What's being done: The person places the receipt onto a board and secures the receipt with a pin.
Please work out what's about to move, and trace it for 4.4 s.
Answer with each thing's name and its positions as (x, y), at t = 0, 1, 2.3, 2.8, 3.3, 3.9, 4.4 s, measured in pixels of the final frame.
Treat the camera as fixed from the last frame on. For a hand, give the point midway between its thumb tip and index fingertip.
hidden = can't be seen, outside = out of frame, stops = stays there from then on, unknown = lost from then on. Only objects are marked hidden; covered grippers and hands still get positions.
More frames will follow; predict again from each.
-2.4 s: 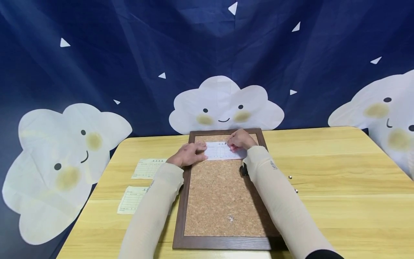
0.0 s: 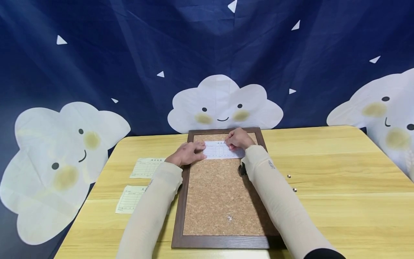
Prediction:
right hand: (225, 143) (225, 144) (226, 141) (228, 141) (232, 140) (235, 141) (237, 143)

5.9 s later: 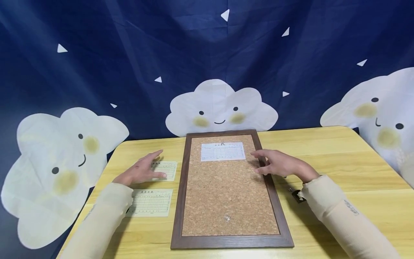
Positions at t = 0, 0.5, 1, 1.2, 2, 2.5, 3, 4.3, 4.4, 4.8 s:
pale yellow receipt: (155, 171) (155, 171) (155, 171) (155, 171) (155, 171) (155, 170) (151, 169) (157, 158) (160, 159) (170, 158)
left hand: (162, 163) (152, 164) (143, 167) (140, 167) (136, 168) (137, 169) (134, 171) (140, 158) (143, 157) (153, 155)
right hand: (253, 163) (262, 172) (265, 181) (266, 183) (266, 185) (267, 186) (268, 182) stops

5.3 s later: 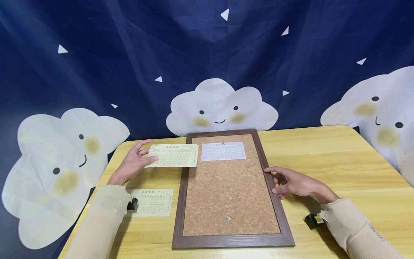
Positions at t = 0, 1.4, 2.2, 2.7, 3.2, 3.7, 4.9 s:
pale yellow receipt: (172, 155) (189, 151) (198, 154) (205, 156) (211, 159) (217, 161) (223, 169)
left hand: (154, 150) (171, 148) (180, 151) (187, 153) (193, 155) (198, 159) (204, 167)
right hand: (268, 181) (266, 180) (244, 160) (236, 158) (236, 159) (239, 160) (244, 165)

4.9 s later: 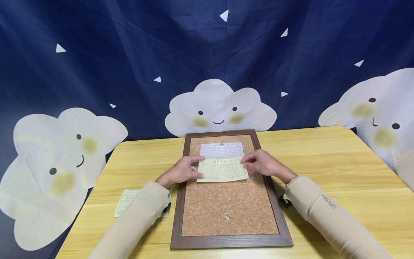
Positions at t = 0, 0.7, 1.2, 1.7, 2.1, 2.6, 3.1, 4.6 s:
left hand: (202, 168) (202, 169) (202, 171) (202, 172) (202, 172) (203, 175) (205, 179) (206, 179)
right hand: (242, 166) (242, 169) (243, 169) (244, 170) (244, 170) (244, 170) (244, 170) (244, 175)

